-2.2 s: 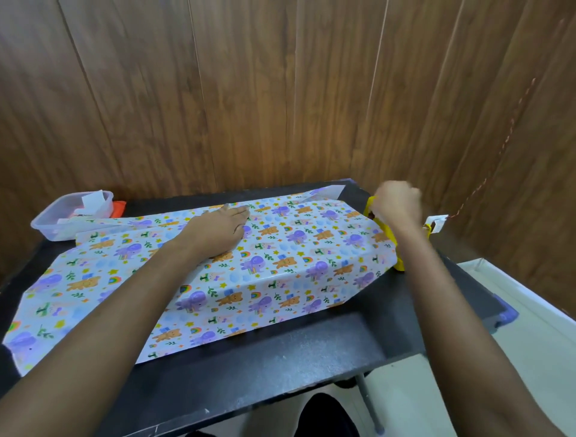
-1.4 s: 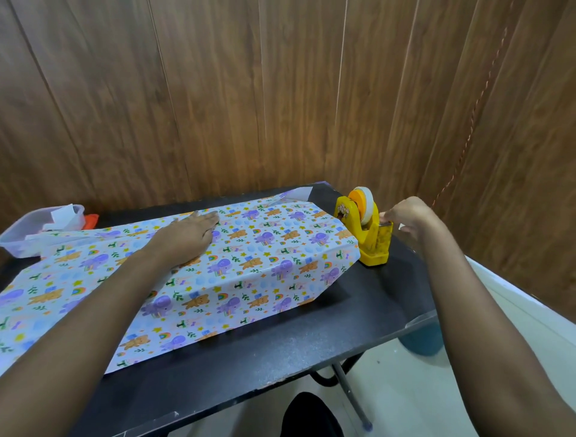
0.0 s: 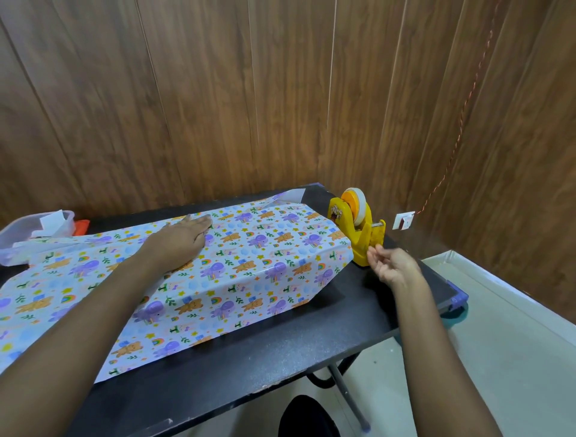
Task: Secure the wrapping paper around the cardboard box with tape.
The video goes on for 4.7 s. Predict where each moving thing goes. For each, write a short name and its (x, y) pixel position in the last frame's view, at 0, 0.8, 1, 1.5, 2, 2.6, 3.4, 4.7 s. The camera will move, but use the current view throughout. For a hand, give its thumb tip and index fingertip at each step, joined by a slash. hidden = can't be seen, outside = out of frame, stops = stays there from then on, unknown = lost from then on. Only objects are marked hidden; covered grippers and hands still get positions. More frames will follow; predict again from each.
piece of clear tape: (372, 249) (213, 240) (181, 248) (118, 249) (124, 243) (138, 235) hidden hidden
left hand: (203, 230)/(211, 213) (109, 262)/(104, 242) (109, 261)/(103, 241) (107, 259)/(102, 240) (107, 260)/(102, 240) (103, 261)/(103, 242) (222, 222)/(197, 213) (174, 223)/(147, 219)
right hand: (375, 249)/(374, 245) (214, 224)/(212, 225) (187, 230)/(182, 231) (127, 237)/(120, 244) (123, 245)/(139, 246) (139, 238)/(144, 236) (285, 260)/(293, 287) (267, 258)/(287, 249)

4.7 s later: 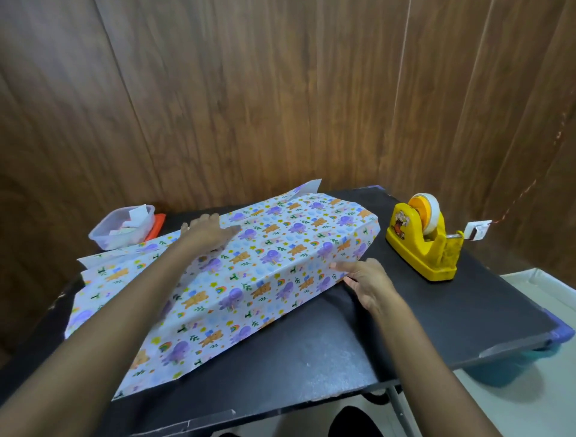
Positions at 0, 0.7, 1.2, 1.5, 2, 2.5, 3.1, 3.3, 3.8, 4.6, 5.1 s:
cardboard box in patterned wrapping paper: (239, 275) (225, 271) (261, 261) (271, 267) (292, 256) (289, 264) (297, 273) (304, 270) (300, 271) (307, 270) (301, 278)
piece of clear tape: hidden hidden hidden hidden hidden hidden hidden hidden hidden (448, 245) (372, 241)
left hand: (238, 223)/(214, 217) (182, 255)/(191, 263) (235, 251)/(251, 252) (274, 200)/(287, 185) (273, 234)/(286, 180) (273, 237)/(322, 195) (278, 238)/(325, 202) (280, 239)/(324, 203) (276, 238)/(322, 204) (278, 241)/(321, 206) (278, 236)/(326, 195)
right hand: (327, 264)/(346, 256) (283, 249)/(270, 270) (276, 190)/(277, 178) (276, 213)/(270, 192) (319, 242)/(280, 188) (310, 238)/(297, 169) (406, 205)/(413, 196) (437, 224)/(442, 238) (448, 230)/(458, 230) (452, 252)/(451, 251) (374, 243)/(380, 249)

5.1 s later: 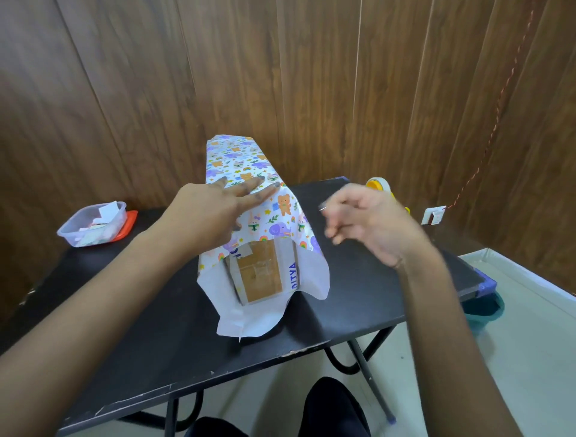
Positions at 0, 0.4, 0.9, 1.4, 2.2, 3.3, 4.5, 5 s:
cardboard box in patterned wrapping paper: (255, 225) (252, 220) (252, 221) (253, 222) (253, 222) (238, 221) (215, 202) (221, 208)
piece of clear tape: (322, 208) (246, 245) (251, 242) (245, 249) (253, 249) hidden hidden hidden
left hand: (245, 212)/(282, 172) (243, 213)/(281, 173) (241, 215)/(281, 175) (239, 214)/(281, 174) (242, 214)/(280, 175) (235, 202)/(235, 168) (225, 266)/(234, 257) (207, 201)/(207, 166)
right hand: (325, 210)/(329, 214) (251, 243)/(250, 254) (249, 237)/(258, 259) (247, 250)/(245, 254) (251, 246)/(271, 251) (315, 219)/(305, 243) (227, 174)/(221, 177) (229, 197)/(212, 170)

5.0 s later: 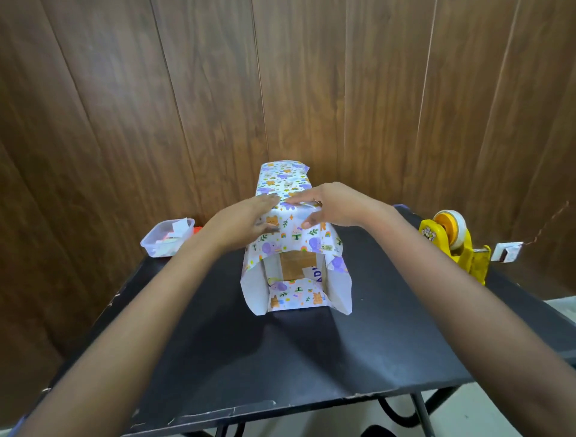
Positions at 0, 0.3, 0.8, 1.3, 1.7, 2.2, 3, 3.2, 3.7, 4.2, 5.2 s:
cardboard box in patterned wrapping paper: (291, 234) (292, 235) (296, 231) (304, 231) stops
yellow tape dispenser: (455, 247) (455, 247) (455, 247) (448, 253) (384, 247) stops
piece of clear tape: hidden hidden hidden hidden hidden hidden (399, 247) (395, 248) (385, 227) (309, 246) (302, 255)
left hand: (278, 227)/(279, 194) (275, 226)/(286, 191) (278, 224)/(299, 189) (288, 223)/(305, 188) stops
right hand: (301, 226)/(285, 198) (312, 225)/(287, 193) (406, 235)/(418, 228) (448, 261)/(477, 259) (380, 254)/(404, 250) (396, 229)/(402, 229) (402, 249)/(398, 249) (400, 252)/(393, 250) (388, 227)/(386, 231) (310, 248)/(309, 246) (300, 255)/(309, 277)

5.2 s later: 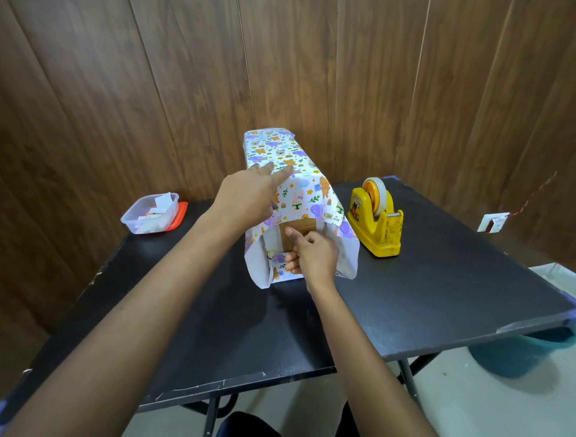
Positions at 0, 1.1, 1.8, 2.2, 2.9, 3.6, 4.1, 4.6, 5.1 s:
cardboard box in patterned wrapping paper: (292, 200) (276, 224) stops
left hand: (271, 195)/(292, 154) (233, 266)/(231, 246) (252, 250)/(253, 243) (257, 256)/(253, 260) (255, 254)/(256, 266) (253, 257)/(257, 270) (252, 260)/(251, 275) (243, 258)/(251, 224) (240, 260)/(280, 237)
right hand: (289, 228)/(299, 250) (339, 212)/(337, 227) (323, 229)/(322, 232) (321, 242)/(319, 241) (320, 241)/(320, 247) (319, 244)/(318, 244) (319, 244)/(318, 246) (319, 244)/(318, 250) (319, 243)/(325, 255)

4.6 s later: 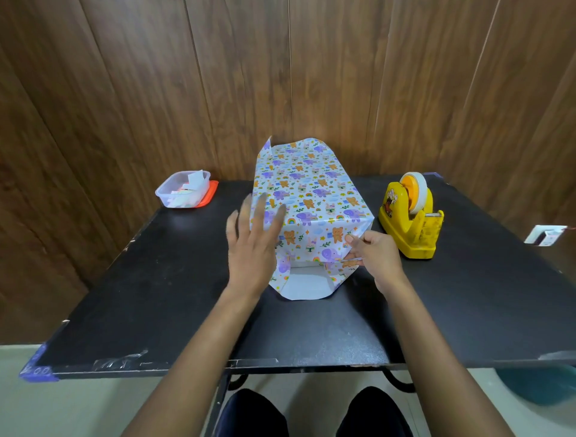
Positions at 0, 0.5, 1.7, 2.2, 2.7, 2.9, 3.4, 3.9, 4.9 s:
piece of clear tape: hidden hidden hidden (432, 219) (394, 226) (342, 249) (344, 246) hidden hidden
left hand: (266, 242)/(278, 208) (263, 244)/(305, 226) (256, 260)/(313, 229) (253, 257)/(303, 234) (258, 252)/(308, 232) (257, 253)/(303, 234) (258, 254)/(304, 233) (255, 257)/(311, 229) (255, 254)/(303, 234)
right hand: (345, 237)/(344, 243) (346, 236)/(351, 250) (426, 203)/(442, 199) (433, 218)/(431, 223) (394, 228)/(393, 233) (344, 251)/(346, 258) (345, 243)/(350, 254) (396, 230)/(399, 236) (429, 218)/(429, 226)

